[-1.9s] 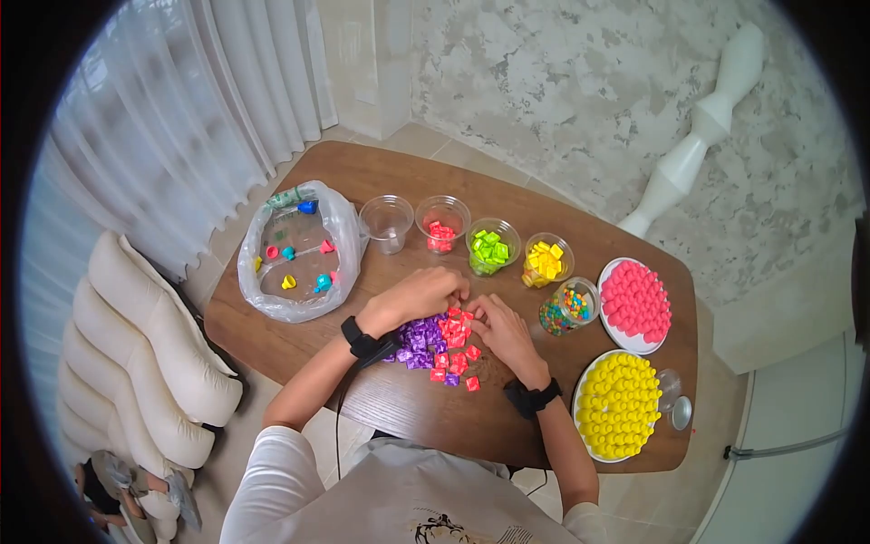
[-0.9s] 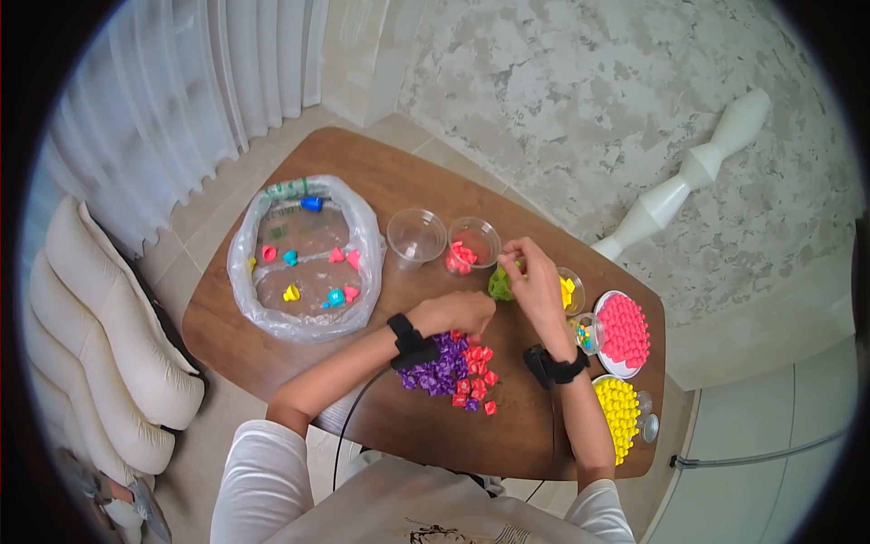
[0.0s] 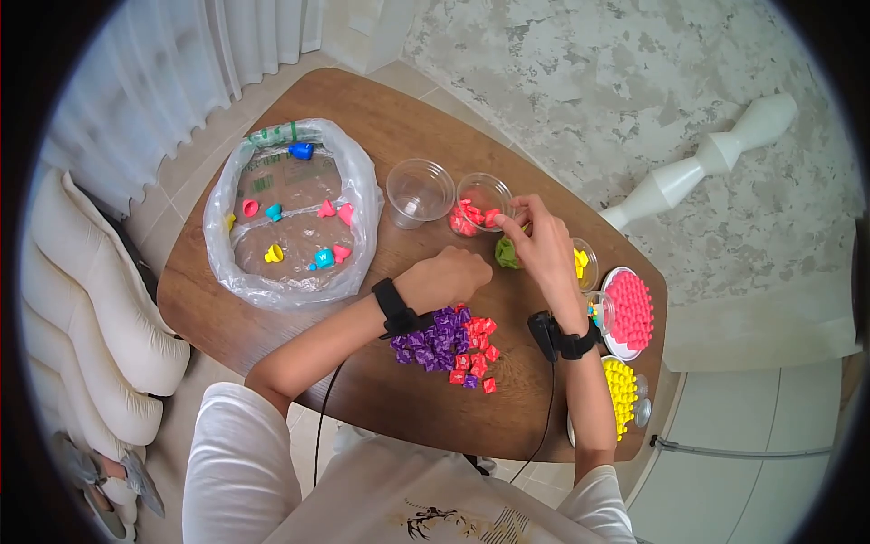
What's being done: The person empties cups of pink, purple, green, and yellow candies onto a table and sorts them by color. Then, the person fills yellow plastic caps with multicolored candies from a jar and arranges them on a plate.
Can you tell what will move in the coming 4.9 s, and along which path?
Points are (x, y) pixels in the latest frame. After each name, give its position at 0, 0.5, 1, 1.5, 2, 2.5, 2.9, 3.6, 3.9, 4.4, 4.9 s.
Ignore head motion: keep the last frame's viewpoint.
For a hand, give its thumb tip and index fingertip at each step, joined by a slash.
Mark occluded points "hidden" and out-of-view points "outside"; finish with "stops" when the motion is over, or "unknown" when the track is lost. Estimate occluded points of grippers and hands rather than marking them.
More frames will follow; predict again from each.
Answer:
pink wrapped candy: (458, 304) (458, 304) (482, 299) (514, 258) hidden hidden hidden hidden hidden hidden hidden
pink wrapped candy: hidden hidden hidden (491, 326) (491, 326) (507, 303) (521, 281) hidden hidden hidden hidden
pink wrapped candy: hidden hidden hidden hidden hidden hidden hidden (446, 258) (455, 263) (472, 272) (490, 282)
pink wrapped candy: hidden hidden hidden hidden hidden hidden hidden (485, 326) (506, 290) hidden hidden
left hand: (471, 290)/(470, 283) (474, 293)/(475, 290) (466, 297)/(469, 287) (467, 291)/(464, 280) (488, 321)/(490, 308) (493, 327)/(498, 318) (494, 287)/(493, 276) (486, 323)/(488, 312) (493, 283)/(501, 281) (453, 258)/(452, 258) (482, 274)/(490, 263)
right hand: (501, 220)/(512, 216) (501, 287)/(509, 280) (487, 300)/(491, 295) (514, 259)/(521, 265) (517, 303)/(520, 303) (514, 322)/(518, 320) (519, 280)/(522, 286) (517, 296)/(516, 296) (507, 293)/(506, 295) (507, 227)/(511, 221) (496, 284)/(500, 280)

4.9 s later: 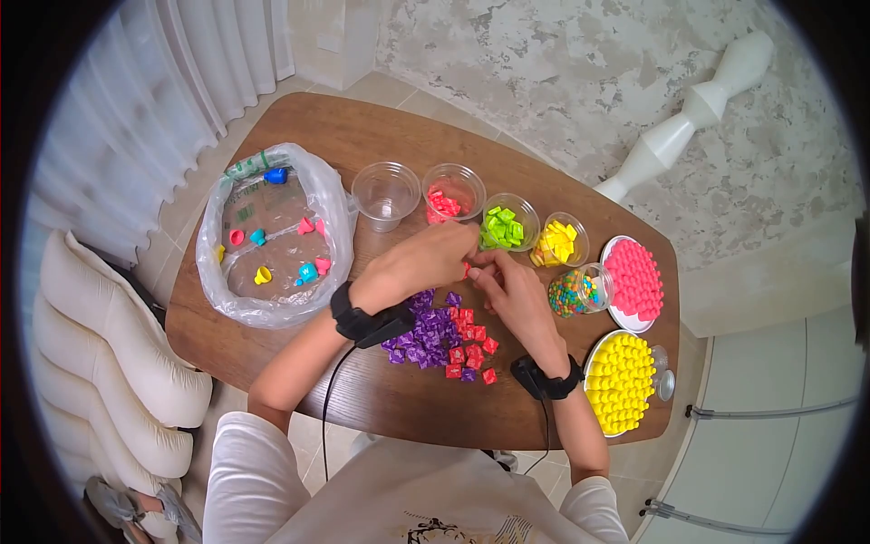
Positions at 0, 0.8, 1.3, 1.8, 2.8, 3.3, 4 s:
left hand: (457, 263)/(463, 251) (475, 311)/(481, 301) (482, 326)/(490, 308) (474, 269)/(483, 266) (454, 317)/(460, 310) (437, 269)/(446, 273) (468, 312)/(473, 306)
right hand: (474, 272)/(480, 267) (493, 268)/(497, 258) (504, 294)/(502, 290) (486, 287)/(488, 288) (490, 297)/(493, 301) (480, 261)/(491, 263) (491, 288)/(496, 278)

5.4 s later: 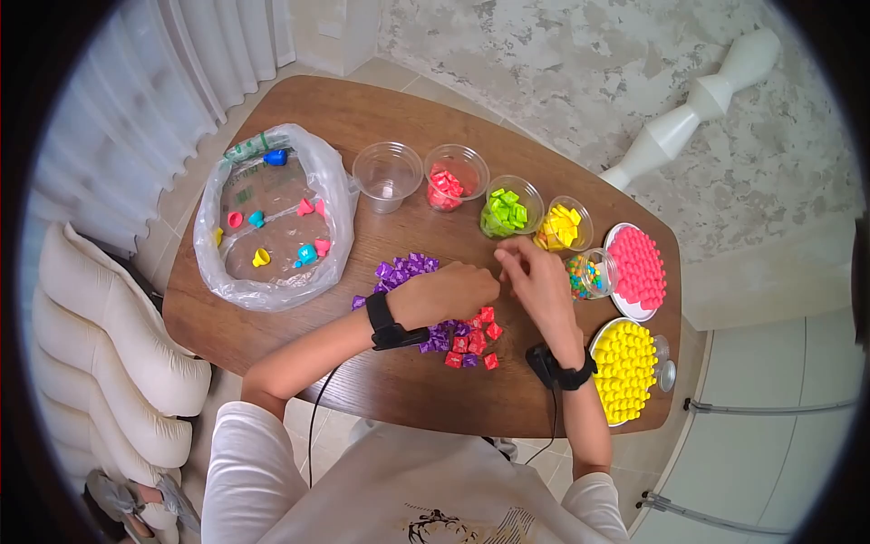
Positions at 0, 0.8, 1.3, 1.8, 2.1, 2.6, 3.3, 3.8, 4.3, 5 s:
pink wrapped candy: hidden (491, 313) (491, 313) (492, 314) (496, 268) hidden hidden hidden hidden hidden
pink wrapped candy: hidden hidden hidden hidden (477, 323) (477, 323) (483, 300) (476, 183) hidden hidden
pink wrapped candy: (493, 330) (493, 330) (493, 330) (493, 330) (493, 330) (493, 330) (493, 330) (493, 330) (495, 331) (507, 228)
left hand: (477, 309)/(472, 303) (465, 262)/(471, 261) (478, 288)/(479, 282) (492, 308)/(502, 300) (486, 268)/(493, 258) (470, 301)/(478, 292) (476, 304)/(476, 294) (443, 257)/(447, 258) (477, 324)/(482, 315) (468, 324)/(471, 306)
right hand: (501, 252)/(503, 251) (478, 276)/(483, 279) (480, 205)/(488, 196) (520, 280)/(521, 272) (492, 278)/(500, 273) (480, 196)/(489, 187) (502, 282)/(506, 287) (482, 185)/(489, 205) (501, 337)/(513, 322) (502, 236)/(521, 227)

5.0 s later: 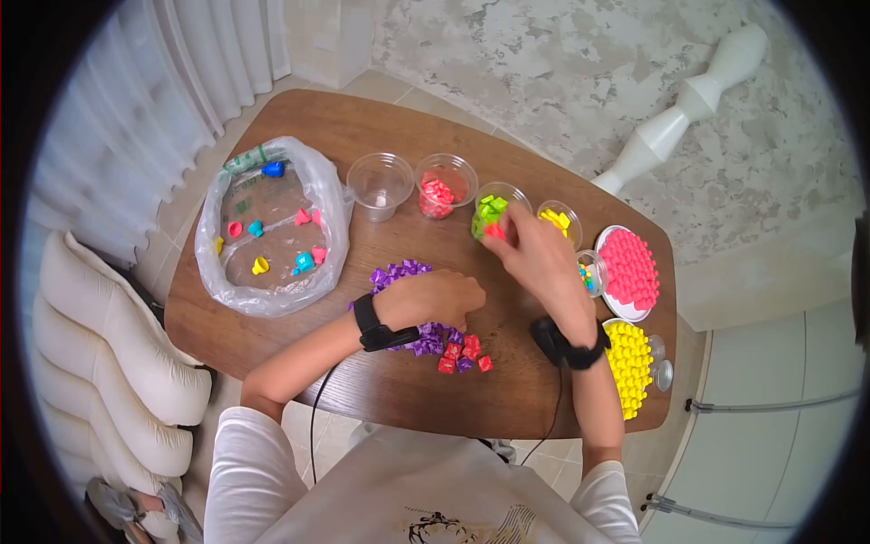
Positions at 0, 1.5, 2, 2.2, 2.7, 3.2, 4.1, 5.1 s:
pink wrapped candy: hidden (474, 299) (476, 299) (475, 297) (486, 242) hidden hidden hidden
pink wrapped candy: hidden (473, 310) (473, 310) (474, 307) (476, 299) (488, 273) hidden hidden
left hand: (460, 326)/(463, 309) (486, 275)/(488, 266) (477, 221)/(478, 201) (465, 302)/(475, 288) (475, 245)/(472, 236) (483, 274)/(481, 268) (465, 300)/(467, 288) (450, 279)/(450, 272)
right hand: (490, 240)/(509, 230) (489, 281)/(487, 272) (466, 308)/(482, 295) (464, 312)/(474, 294) (481, 303)/(488, 294) (498, 281)/(500, 278) (466, 337)/(464, 330) (449, 367)/(447, 346)

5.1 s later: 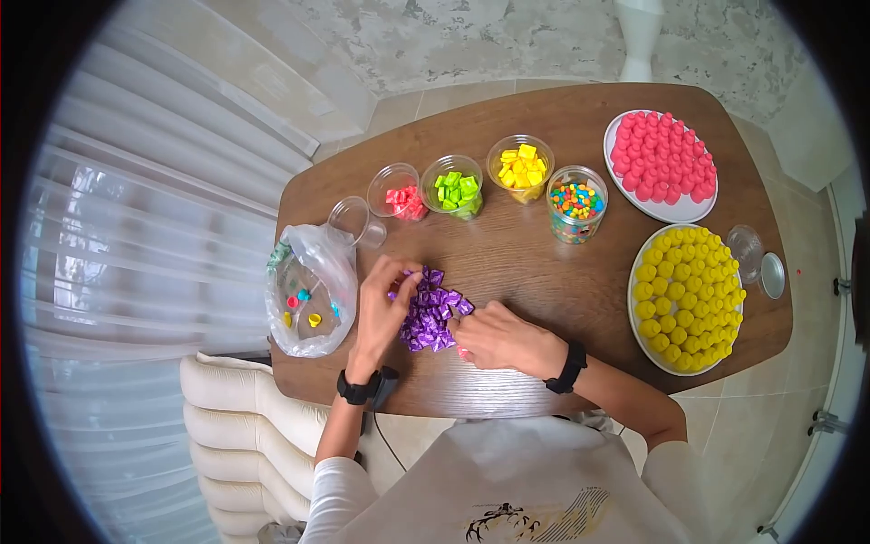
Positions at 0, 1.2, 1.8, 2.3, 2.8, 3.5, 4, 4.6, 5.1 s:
purple wrapped candy: hidden (469, 303) (393, 256) (361, 243) (361, 243) hidden hidden hidden hidden
purple wrapped candy: (484, 345) (484, 345) (484, 345) (486, 346) (392, 257) hidden hidden hidden hidden
purple wrapped candy: hidden hidden hidden hidden hidden (444, 280) (331, 216) hidden hidden
purple wrapped candy: hidden hidden hidden hidden hidden hidden (434, 276) (423, 272) (325, 214)
left hand: (418, 276)/(418, 269) (410, 269)/(409, 261) (374, 257)/(378, 255) (393, 270)/(394, 259) (384, 263)/(386, 258) (444, 285)/(442, 271) (331, 216)/(325, 213) (425, 274)/(420, 263) (326, 216)/(321, 206)
right hand: (465, 353)/(459, 333) (459, 313)/(470, 294) (432, 294)/(438, 280) (485, 352)/(482, 339) (432, 275)/(438, 258) (451, 290)/(448, 269) (443, 277)/(444, 261) (426, 280)/(427, 266) (433, 292)/(438, 277)

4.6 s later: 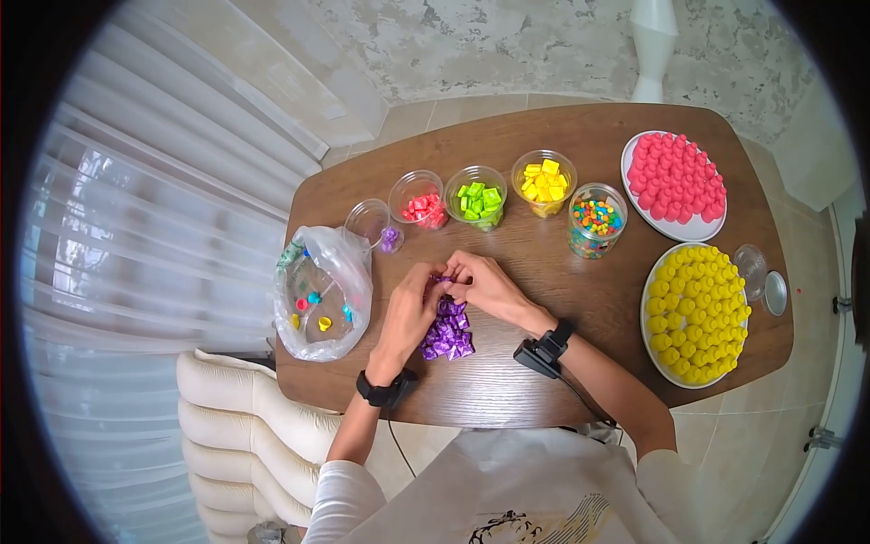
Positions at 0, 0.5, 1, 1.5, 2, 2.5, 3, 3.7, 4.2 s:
purple wrapped candy: (443, 280) (348, 216) hidden hidden hidden hidden hidden hidden hidden
purple wrapped candy: hidden hidden (446, 288) (358, 216) hidden hidden hidden hidden hidden
purple wrapped candy: hidden hidden hidden (460, 301) (455, 284) (360, 227) hidden hidden hidden
purple wrapped candy: hidden hidden hidden hidden hidden hidden (460, 321) (364, 227) hidden
left hand: (445, 282)/(441, 271) (348, 218)/(343, 208) (448, 294)/(443, 281) (357, 221)/(353, 212) (452, 292)/(451, 277) (361, 235)/(357, 226) (444, 293)/(443, 281) (376, 234)/(367, 228) (445, 291)/(446, 267)
right hand: (445, 288)/(447, 275) (451, 300)/(456, 286) (450, 293)/(456, 288) (459, 306)/(462, 290) (458, 288)/(458, 277) (454, 296)/(461, 295) (465, 326)/(465, 310) (455, 299)/(457, 283) (460, 323)/(464, 306)

